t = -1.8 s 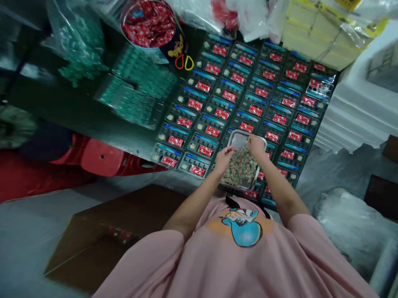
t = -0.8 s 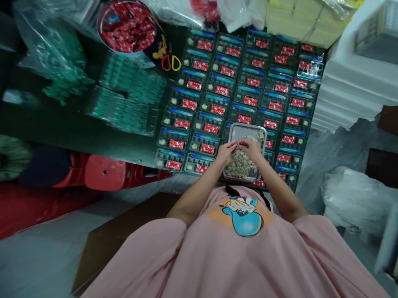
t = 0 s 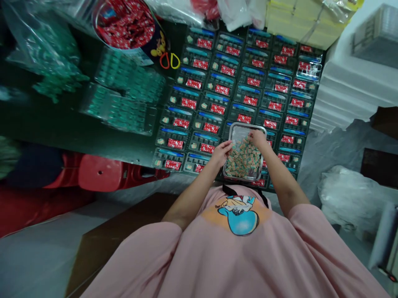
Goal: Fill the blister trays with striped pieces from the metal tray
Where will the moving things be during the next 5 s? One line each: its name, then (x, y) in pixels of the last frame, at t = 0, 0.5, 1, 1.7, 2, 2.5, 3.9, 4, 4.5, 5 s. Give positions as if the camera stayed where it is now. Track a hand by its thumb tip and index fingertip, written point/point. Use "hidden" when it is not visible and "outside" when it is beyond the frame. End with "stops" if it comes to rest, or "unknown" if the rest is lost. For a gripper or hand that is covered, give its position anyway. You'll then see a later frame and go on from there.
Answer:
small stack of striped pieces: (231, 143) (231, 145) (235, 145) (236, 147) (235, 147) (234, 146) (247, 145) (253, 141) (306, 96) (315, 64)
left hand: (233, 146)/(231, 142) (233, 147)/(231, 143) (236, 147)/(234, 143) (234, 149)/(231, 146) (233, 150)/(231, 146) (232, 150)/(231, 146) (249, 147)/(246, 143) (255, 145)/(251, 141) (254, 143)/(249, 141) (249, 147)/(245, 145)
right hand: (249, 138)/(248, 137) (248, 142)/(247, 140) (242, 142)/(243, 140) (238, 148)/(238, 145) (239, 149)/(238, 147) (237, 148)/(236, 147) (250, 147)/(247, 144) (255, 145)/(252, 141) (307, 95)/(306, 95) (316, 64)/(316, 63)

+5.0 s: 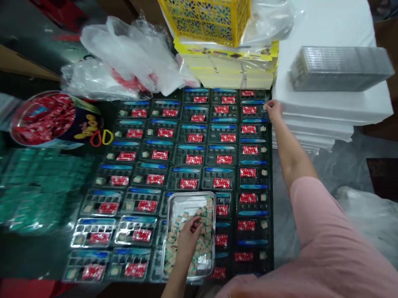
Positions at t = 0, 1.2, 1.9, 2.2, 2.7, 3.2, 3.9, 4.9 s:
left hand: (202, 224)/(201, 218) (202, 224)/(202, 218) (204, 231)/(205, 220) (194, 241)/(196, 230) (181, 256)/(184, 243) (182, 252)/(185, 242) (185, 237)/(188, 233) (185, 237)/(186, 229)
right hand: (266, 106)/(266, 105) (266, 110)/(263, 111) (214, 202)/(212, 202) (215, 204)/(215, 198) (216, 201)/(216, 195) (214, 206)/(213, 203) (186, 239)/(191, 230) (213, 205)/(212, 203)

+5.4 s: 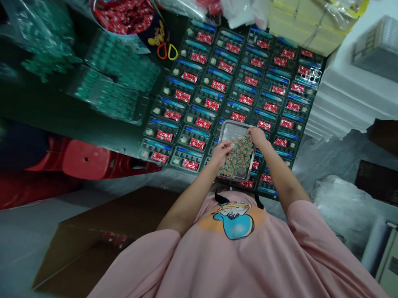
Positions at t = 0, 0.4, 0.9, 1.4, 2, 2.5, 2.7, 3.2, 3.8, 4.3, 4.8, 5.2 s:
small stack of striped pieces: (232, 145) (235, 145) (226, 147) (228, 145) (252, 128) (317, 61) (317, 54) (314, 55) (315, 56) hidden hidden hidden
left hand: (235, 146)/(231, 144) (236, 147)/(232, 145) (227, 149)/(224, 147) (229, 148)/(226, 147) (247, 135)/(243, 134) (246, 139)/(243, 139) (246, 140)/(242, 139) (246, 140)/(243, 140) (244, 142)/(242, 141) (247, 143)/(247, 142) (241, 145)/(238, 142) (233, 147)/(231, 145)
right hand: (249, 136)/(247, 134) (238, 145)/(238, 145) (233, 138)/(233, 138) (229, 143)/(230, 143) (252, 129)/(252, 128) (319, 59)/(318, 60) (320, 47)/(317, 52) (319, 41)/(314, 53) (318, 53)/(316, 57) (293, 70)/(290, 69) (248, 146)/(245, 146) (248, 144)/(248, 145)

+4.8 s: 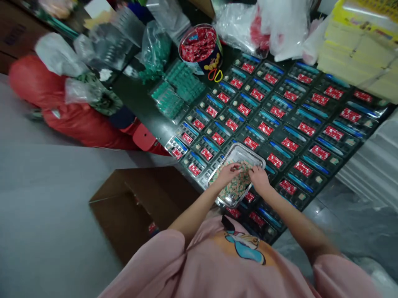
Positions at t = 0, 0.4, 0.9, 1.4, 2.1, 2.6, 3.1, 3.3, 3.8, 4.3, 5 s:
left hand: (241, 172)/(242, 167) (232, 172)/(233, 168) (234, 175)/(235, 172) (239, 173)/(239, 171) (235, 171)/(232, 170) (236, 171)/(234, 168) (236, 169)/(234, 165) (236, 170)/(235, 166) (234, 169)/(232, 166) (228, 166)/(228, 163) (235, 169)/(235, 165)
right hand: (251, 176)/(249, 174) (252, 173)/(252, 174) (247, 174)/(247, 172) (240, 175)/(243, 174) (256, 169)/(255, 166) (252, 169)/(251, 168) (242, 169)/(246, 166) (241, 166)/(246, 165) (244, 164)/(246, 163) (249, 163)/(251, 161) (239, 167)/(237, 165)

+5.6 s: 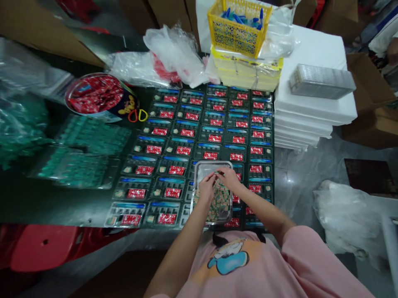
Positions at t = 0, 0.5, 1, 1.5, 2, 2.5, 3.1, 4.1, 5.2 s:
small stack of striped pieces: (216, 173) (247, 115) (231, 94) stops
left hand: (216, 175)/(215, 172) (217, 180)/(216, 177) (216, 183)/(216, 181) (215, 184)/(215, 181) (216, 184)/(216, 180) (219, 184)/(218, 177) (213, 201)/(214, 195) (211, 205)/(212, 199) (211, 185)/(213, 180)
right hand: (217, 175)/(213, 173) (246, 115)/(246, 115) (229, 91)/(232, 94) (232, 96)/(232, 97) (229, 102)/(229, 104) (229, 179)/(226, 176) (230, 176)/(228, 176) (223, 173)/(219, 170) (220, 179)/(216, 177)

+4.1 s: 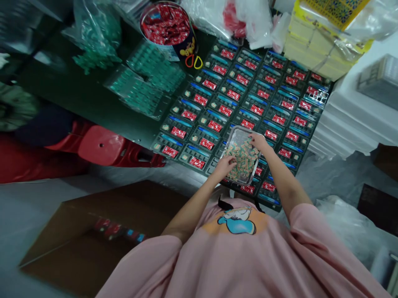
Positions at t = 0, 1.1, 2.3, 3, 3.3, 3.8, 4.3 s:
small stack of striped pieces: hidden (242, 145) (246, 142) (253, 142) (295, 110) (300, 95) (300, 86)
left hand: (235, 164)/(236, 160) (240, 148)/(242, 145) (243, 145)/(245, 142) (252, 145)/(253, 145) (249, 148)/(249, 147) stops
right hand: (251, 143)/(248, 139) (248, 147)/(244, 145) (246, 145)/(244, 139) (254, 145)/(251, 143) (294, 111)/(293, 111) (301, 95)/(299, 96) (302, 84)/(300, 86)

